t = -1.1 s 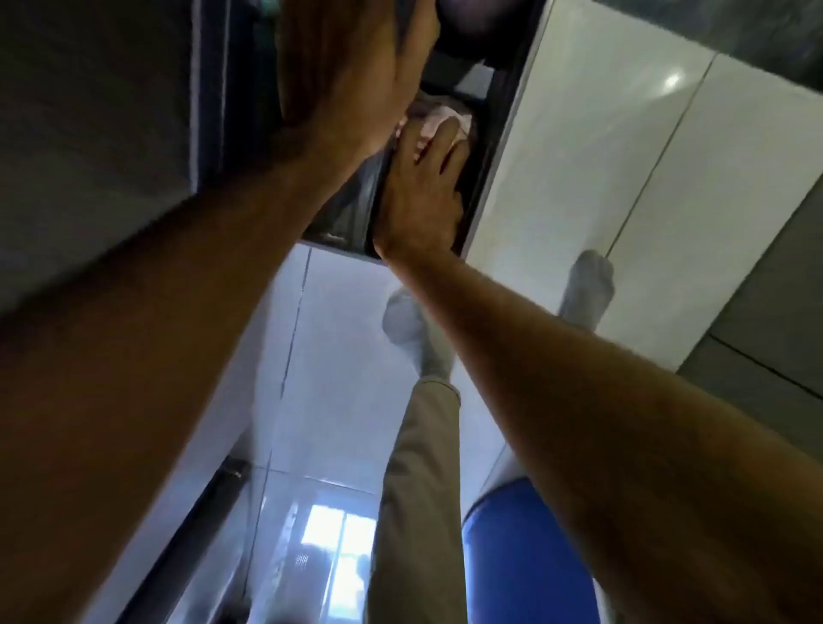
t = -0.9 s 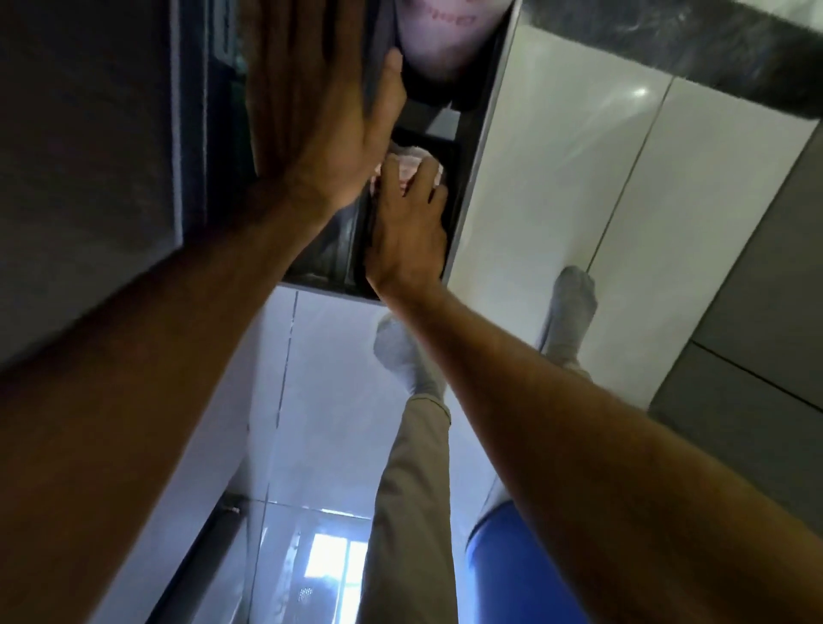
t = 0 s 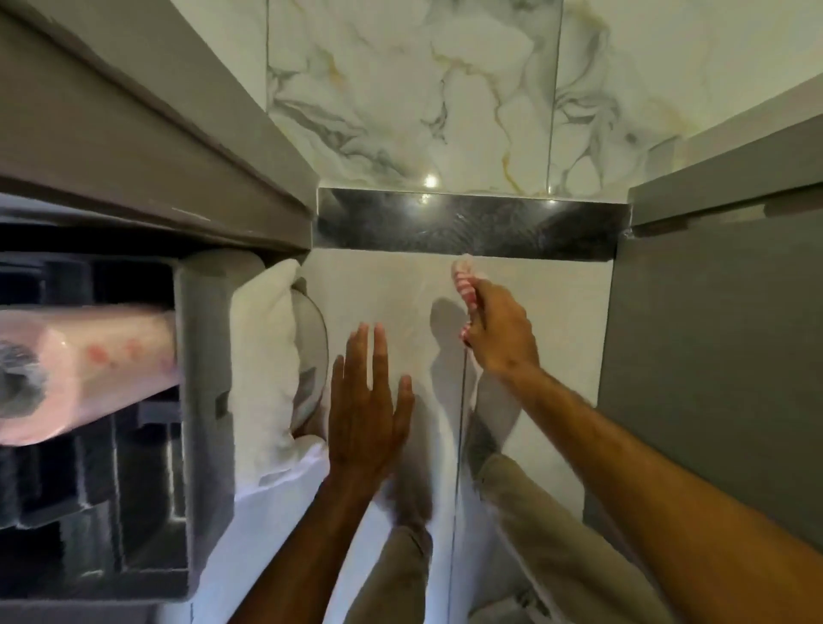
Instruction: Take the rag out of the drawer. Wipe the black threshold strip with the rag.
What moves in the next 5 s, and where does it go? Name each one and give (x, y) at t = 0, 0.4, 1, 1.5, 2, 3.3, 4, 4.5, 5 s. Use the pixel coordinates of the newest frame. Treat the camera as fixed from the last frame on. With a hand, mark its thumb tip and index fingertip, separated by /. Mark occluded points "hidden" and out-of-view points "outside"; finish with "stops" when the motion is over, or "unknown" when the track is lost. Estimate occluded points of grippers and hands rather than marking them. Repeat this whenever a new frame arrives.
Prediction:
white rag with pink stripes: (467, 289) (425, 254) (410, 246) (378, 245) (355, 243) (442, 216) (452, 239) (491, 247) (543, 248)
left hand: (411, 366)/(380, 323) (408, 296)/(387, 267) (390, 289)/(373, 263) (378, 286)/(357, 267) (377, 303)/(349, 282) (376, 305)/(346, 282) (408, 293)/(392, 262) (434, 295)/(423, 261) (450, 292)/(442, 256)
right hand: (459, 303)/(467, 276) (408, 267)/(424, 242) (404, 264)/(403, 235) (375, 265)/(368, 234) (357, 270)/(342, 240) (420, 223)/(445, 195) (449, 262)/(450, 229) (482, 269)/(489, 236) (532, 264)/(546, 233)

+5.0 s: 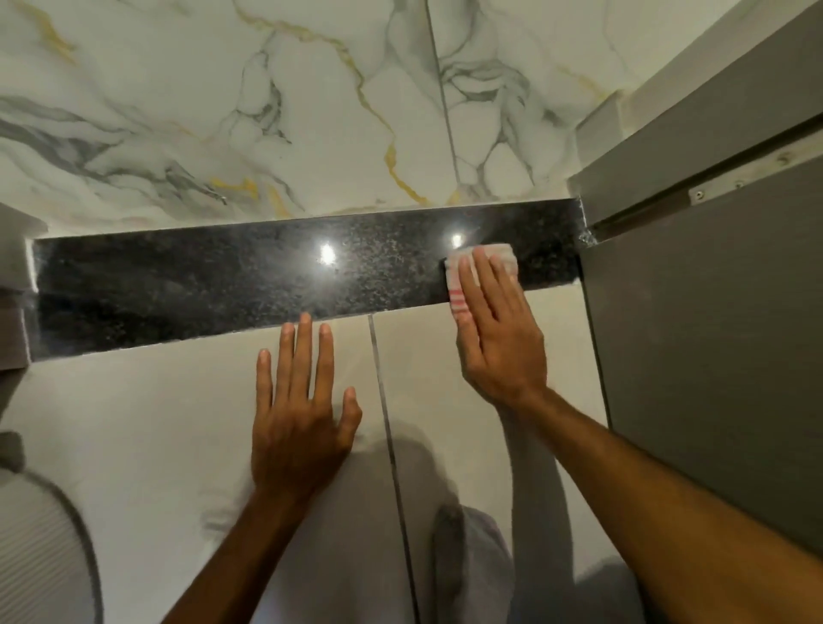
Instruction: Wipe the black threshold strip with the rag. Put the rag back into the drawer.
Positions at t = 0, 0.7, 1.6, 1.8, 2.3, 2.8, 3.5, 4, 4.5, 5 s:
white rag with pink stripes: (481, 278) (517, 294) (402, 308) (488, 279) (413, 251) (326, 252) (95, 301) (71, 272) (304, 412) hidden
left hand: (344, 385)/(315, 325) (342, 385)/(314, 325) (319, 382)/(291, 333) (316, 381)/(292, 336) (247, 409)/(190, 367) (237, 405)/(177, 366) (202, 446)/(132, 413) (203, 443)/(138, 414) (171, 441)/(118, 412) unknown
right hand: (470, 307)/(479, 254) (492, 310)/(522, 265) (388, 346)/(386, 288) (460, 291)/(499, 257) (380, 270)/(416, 224) (298, 289)/(312, 228) (105, 363)/(66, 302) (55, 334)/(30, 259) (287, 463)/(305, 395) unknown

